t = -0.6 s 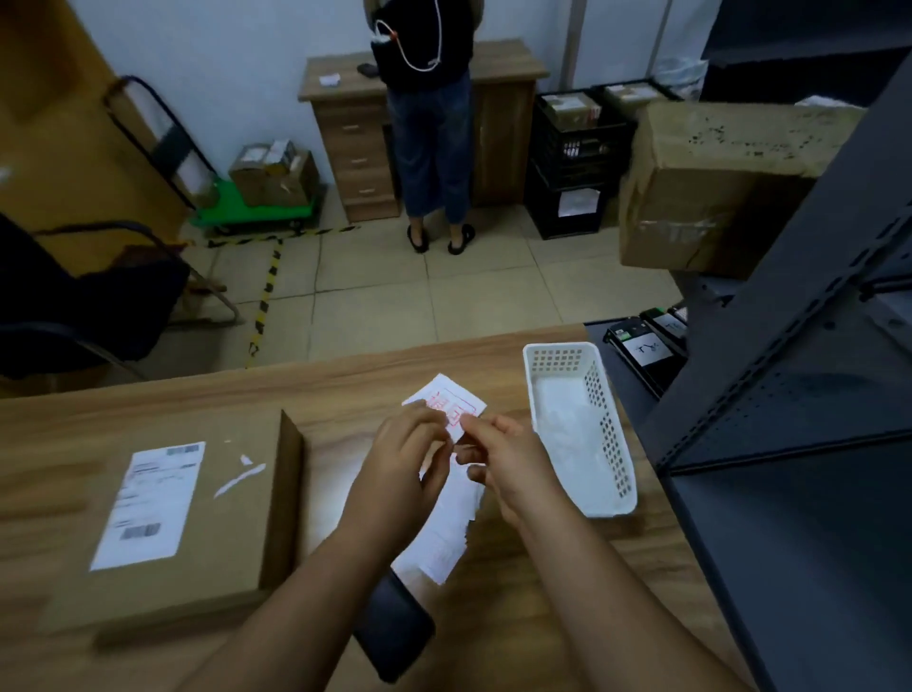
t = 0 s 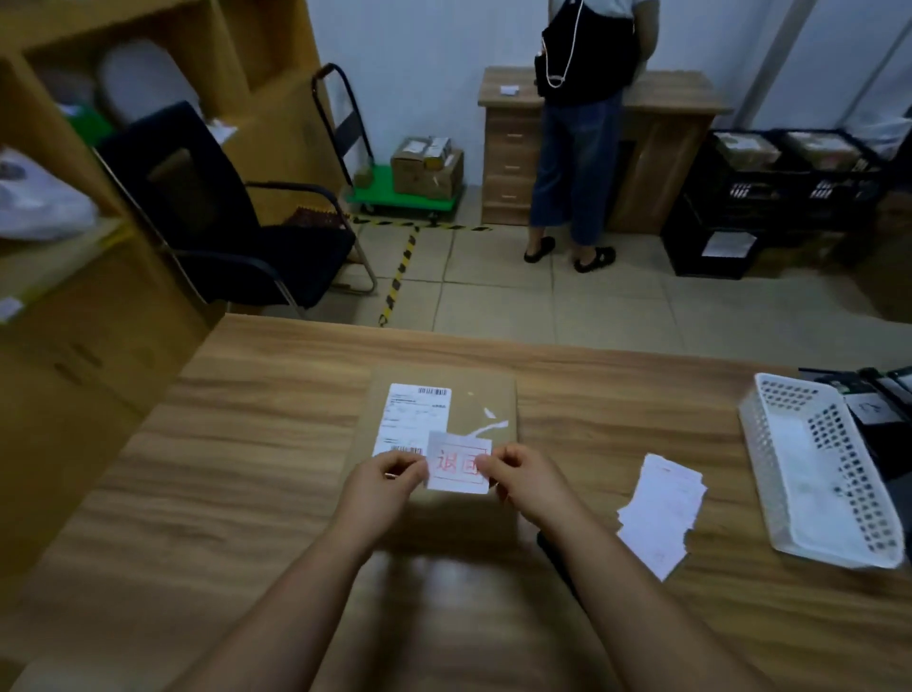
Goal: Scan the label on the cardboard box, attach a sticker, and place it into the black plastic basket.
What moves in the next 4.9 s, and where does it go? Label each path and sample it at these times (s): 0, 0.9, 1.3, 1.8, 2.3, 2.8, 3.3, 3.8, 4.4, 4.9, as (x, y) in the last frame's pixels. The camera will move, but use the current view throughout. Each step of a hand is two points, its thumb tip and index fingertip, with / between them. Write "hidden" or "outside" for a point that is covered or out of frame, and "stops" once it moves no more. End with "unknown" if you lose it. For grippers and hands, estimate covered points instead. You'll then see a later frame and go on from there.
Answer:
flat cardboard box with shipping label: (439, 432) (439, 432) (439, 432) (439, 432) (371, 413) outside hidden hidden hidden hidden
white sticker with red stamp: (459, 464) (474, 475) (461, 472) (479, 484) (436, 443) outside hidden hidden hidden hidden
left hand: (422, 467)/(424, 468) (396, 492)/(386, 453) (396, 492)/(383, 451) (398, 517)/(376, 471) (325, 546)/(259, 483) unknown
right hand: (480, 461)/(487, 476) (497, 471)/(500, 454) (457, 488)/(449, 463) (516, 514)/(527, 483) (461, 506)/(458, 455) outside unknown

